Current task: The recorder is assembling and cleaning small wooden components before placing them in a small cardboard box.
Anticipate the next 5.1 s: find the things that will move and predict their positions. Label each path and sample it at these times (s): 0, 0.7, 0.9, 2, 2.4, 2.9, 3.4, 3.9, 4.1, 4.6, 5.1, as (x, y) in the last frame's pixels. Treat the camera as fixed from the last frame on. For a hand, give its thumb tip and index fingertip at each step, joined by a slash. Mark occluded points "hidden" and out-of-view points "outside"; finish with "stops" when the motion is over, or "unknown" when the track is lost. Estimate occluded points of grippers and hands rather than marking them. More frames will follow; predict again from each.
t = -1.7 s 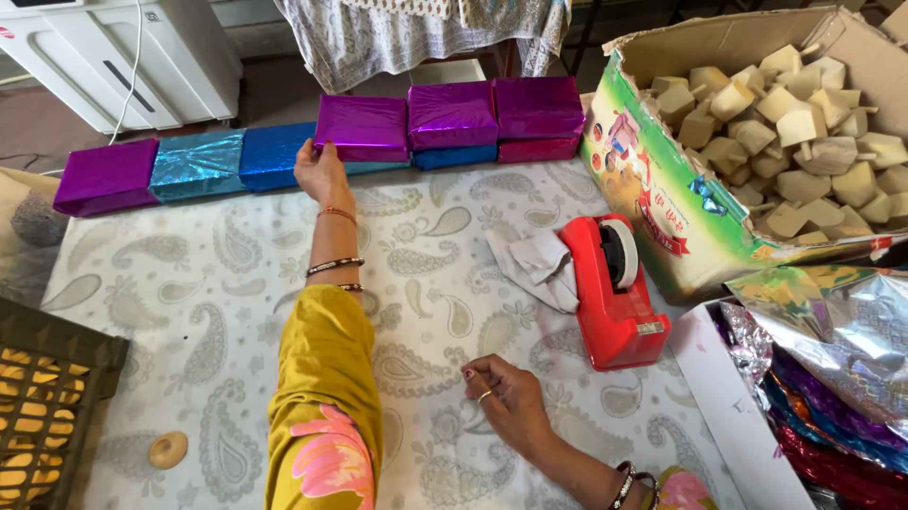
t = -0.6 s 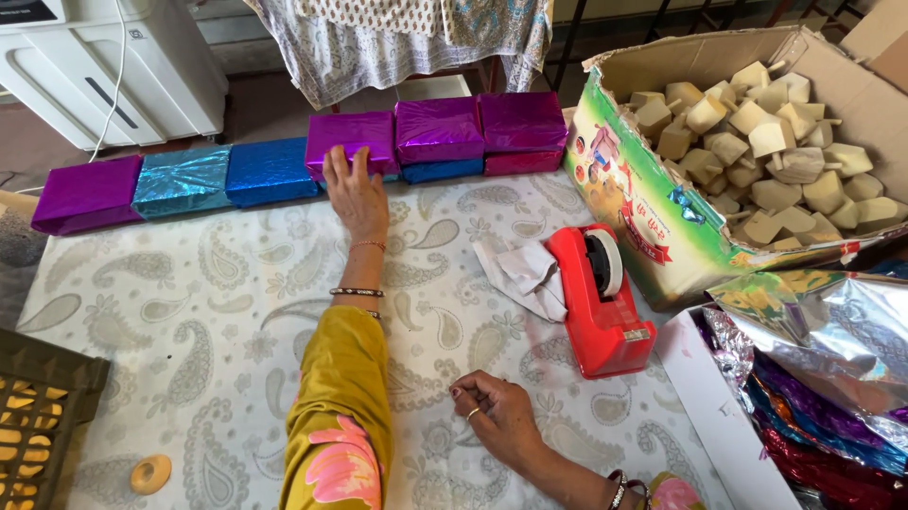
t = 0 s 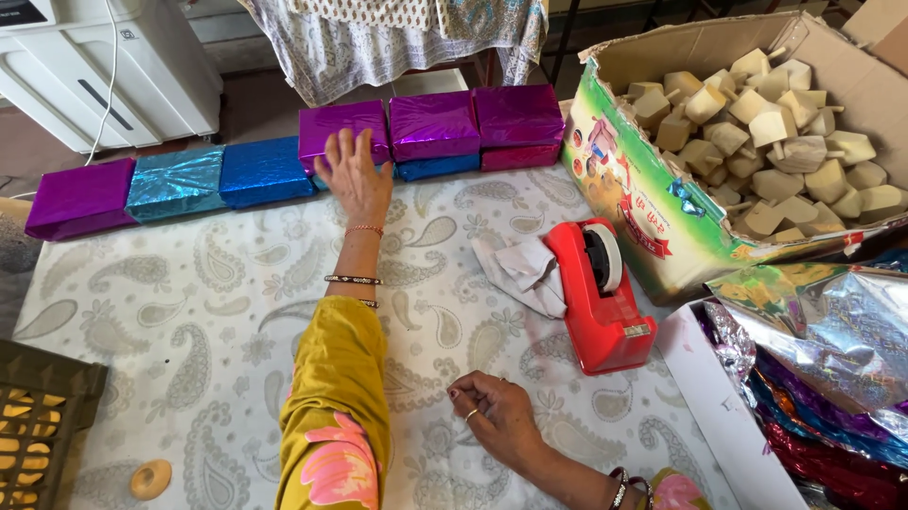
left hand: (390, 165)/(365, 128) (462, 280)/(450, 240) (463, 274)/(450, 237) (487, 446)/(479, 395) (474, 436)/(472, 398) (471, 431)/(471, 398) (474, 420)/(474, 387) (473, 429)/(473, 396) (474, 432)/(474, 397) stops
right hand: (455, 395)/(452, 395) (453, 396)/(451, 395) (454, 389)/(453, 389) (467, 376)/(464, 374) (459, 386)/(456, 379) (667, 168)/(667, 167) (671, 192)/(678, 187) (696, 159)/(700, 150) (681, 130)/(691, 78) (672, 107)/(651, 95) (686, 113)/(671, 100)

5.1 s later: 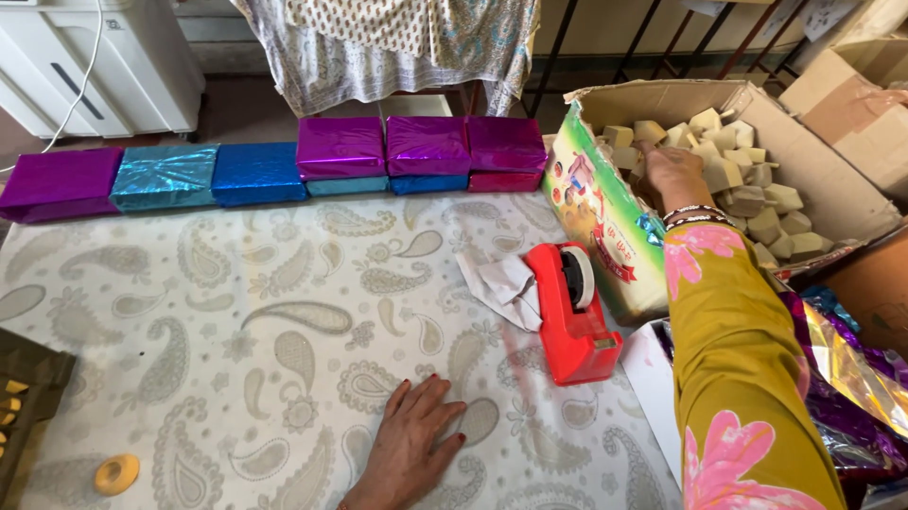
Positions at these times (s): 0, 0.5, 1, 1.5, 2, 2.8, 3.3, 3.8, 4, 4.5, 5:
faceted wooden top with peg: hidden hidden hidden hidden hidden hidden hidden hidden hidden (629, 119) (523, 198)
faceted wooden top with peg: hidden (649, 126) (560, 215) (489, 287) stops
faceted wooden top with peg: hidden (652, 91) (539, 192) (504, 239) stops
right hand: (651, 159)/(639, 146) (660, 92)/(667, 78) (569, 169)/(549, 161) (633, 134)/(635, 124) (622, 170)/(617, 141) (604, 161)/(605, 156) (610, 173)/(605, 151) (617, 170)/(612, 151) (616, 166)/(618, 148) (619, 138)/(642, 109) (530, 219)/(546, 181)

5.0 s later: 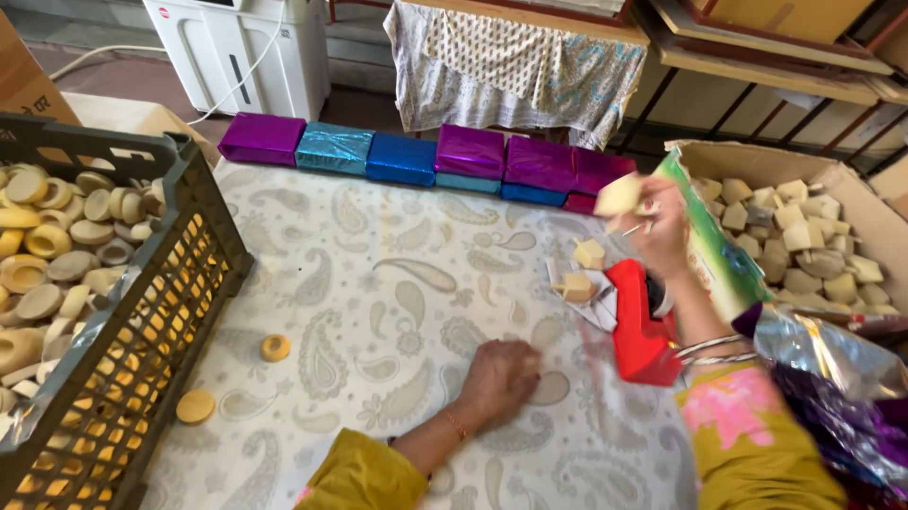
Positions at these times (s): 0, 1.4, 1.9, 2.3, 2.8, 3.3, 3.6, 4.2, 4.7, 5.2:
white wiping cloth: (594, 300) (578, 290) (577, 287) (488, 313) (544, 288) (491, 320) (524, 304) (530, 309) (485, 323) (511, 296)
faceted wooden top with peg: (619, 197) (513, 332) (500, 316) (508, 321) (519, 327) stops
left hand: (534, 381)/(537, 359) (508, 353)/(506, 316) (503, 325)/(488, 300) (501, 333)/(501, 316) (524, 346)/(513, 318) (491, 326)/(503, 328) (499, 320)/(516, 345) (510, 324)/(508, 323) (493, 326)/(493, 319) (510, 335)/(503, 332)
right hand: (621, 214)/(640, 185) (572, 304)/(573, 273) (576, 300)/(585, 283) (494, 344)/(495, 320) (569, 289)/(550, 286) (494, 345)/(504, 312) (543, 311)/(536, 315) (538, 307)/(544, 322) (494, 351)/(495, 334) (531, 302)/(515, 306)

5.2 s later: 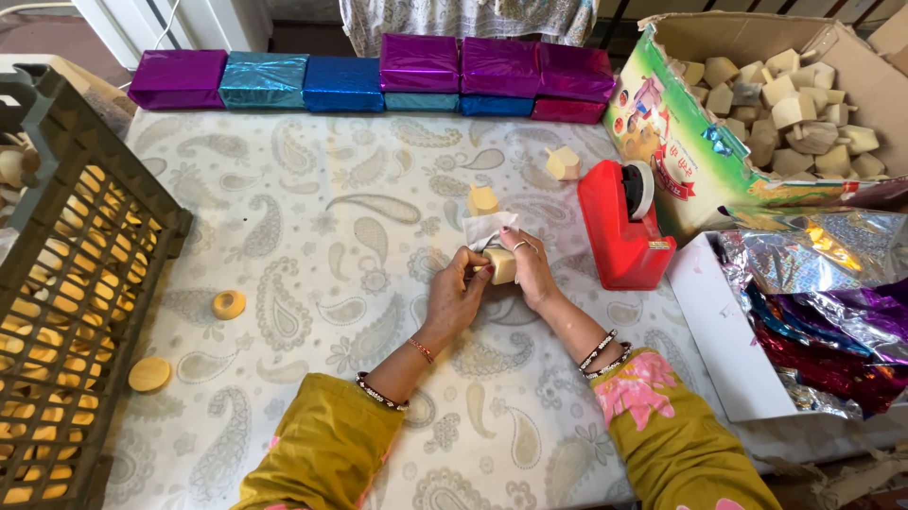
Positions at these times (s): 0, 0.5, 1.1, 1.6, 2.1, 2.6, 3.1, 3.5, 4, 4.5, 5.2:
white wiping cloth: (490, 229) (504, 238) (481, 252) (510, 225) (476, 256) (525, 232) (475, 252) (501, 238) (470, 259) (492, 245) (487, 280)
faceted wooden top with peg: (499, 265) (502, 268) (507, 263) (511, 258) (511, 262) (512, 265) (506, 268) (502, 271) (500, 271) (497, 271) (527, 223)
left hand: (489, 267)/(482, 265) (489, 266)/(483, 277) (486, 271)/(482, 279) (493, 271)/(491, 279) (489, 280)/(489, 274) (491, 277)/(489, 273) (485, 282)/(484, 274) (491, 276)/(485, 279) (483, 287)/(479, 280) (491, 282)/(484, 281) (489, 233)/(484, 230)
right hand: (508, 232)/(492, 238) (519, 236)/(516, 230) (480, 262)/(485, 249) (537, 219)/(523, 237) (487, 250)/(494, 253) (550, 222)/(533, 223) (490, 247)/(493, 254) (512, 233)/(516, 249) (476, 261)/(486, 261) (494, 239)/(492, 252) (480, 282)/(481, 251)

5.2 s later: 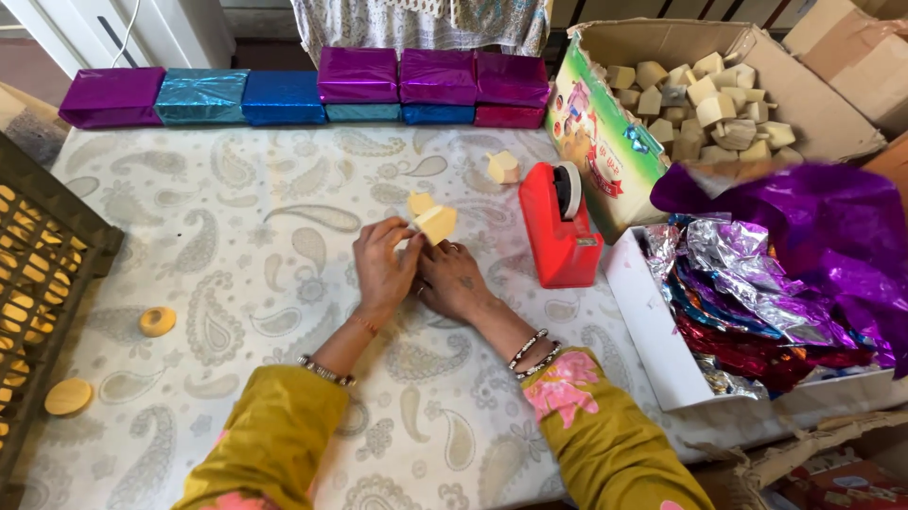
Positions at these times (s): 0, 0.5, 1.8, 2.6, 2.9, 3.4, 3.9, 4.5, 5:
white wiping cloth: (421, 283) hidden (448, 235) (377, 269) (437, 228) (414, 238) (386, 257) (389, 257) (441, 227)
faceted wooden top with peg: (436, 224) (508, 224) (505, 233) stops
faceted wooden top with peg: (420, 204) (420, 204) (409, 254) (423, 263) (429, 266) hidden hidden hidden (418, 261)
left hand: (417, 237)/(412, 234) (492, 226)/(484, 223) (400, 273)/(391, 276) (406, 286)/(407, 280) (412, 280)/(405, 285) (410, 283)/(406, 280) (399, 280)/(399, 274) (398, 279)/(395, 270) (401, 271)/(396, 272)
right hand: (414, 286)/(415, 255) (419, 280)/(410, 260) (452, 235)/(458, 226) (394, 271)/(397, 264) (446, 232)/(455, 240) (429, 250)/(434, 252) (407, 265)/(403, 249) (408, 257)/(404, 241) (461, 243)/(454, 225)

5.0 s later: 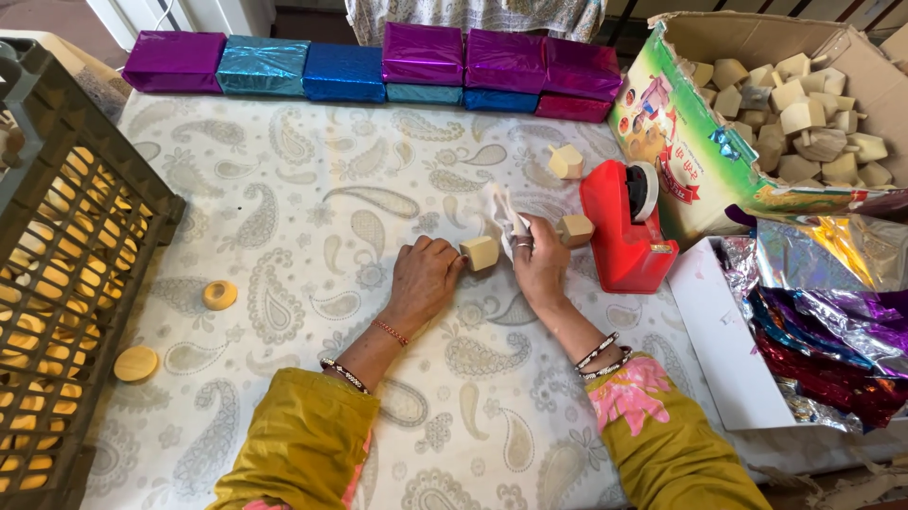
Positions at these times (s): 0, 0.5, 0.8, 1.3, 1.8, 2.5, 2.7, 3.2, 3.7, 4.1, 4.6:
white wiping cloth: (505, 218) (479, 224) (456, 238) (490, 209) (463, 214) (470, 230) (473, 217) (478, 218) (444, 287) hidden hidden
faceted wooden top with peg: (481, 252) (478, 250) (477, 249) (475, 248) (471, 251) (472, 255) (477, 259) (469, 249) (458, 223) (532, 224) (526, 222)
left hand: (462, 261)/(455, 261) (461, 261)/(454, 262) (455, 268)/(454, 263) (456, 255)/(450, 253) (456, 257)/(448, 259) (458, 261)/(456, 258) (458, 260)/(454, 260) (455, 256)/(447, 260) (439, 230)/(437, 232) (516, 224)/(506, 223) (558, 161)/(575, 142)
right hand: (523, 237)/(518, 218) (513, 254)/(504, 233) (482, 250)/(485, 223) (515, 248)/(512, 232) (499, 258)/(488, 231) (509, 261)/(483, 229) (512, 243)/(499, 219) (510, 263)/(501, 238) (457, 296)/(445, 270) (458, 298)/(452, 271) (463, 299)/(457, 277)

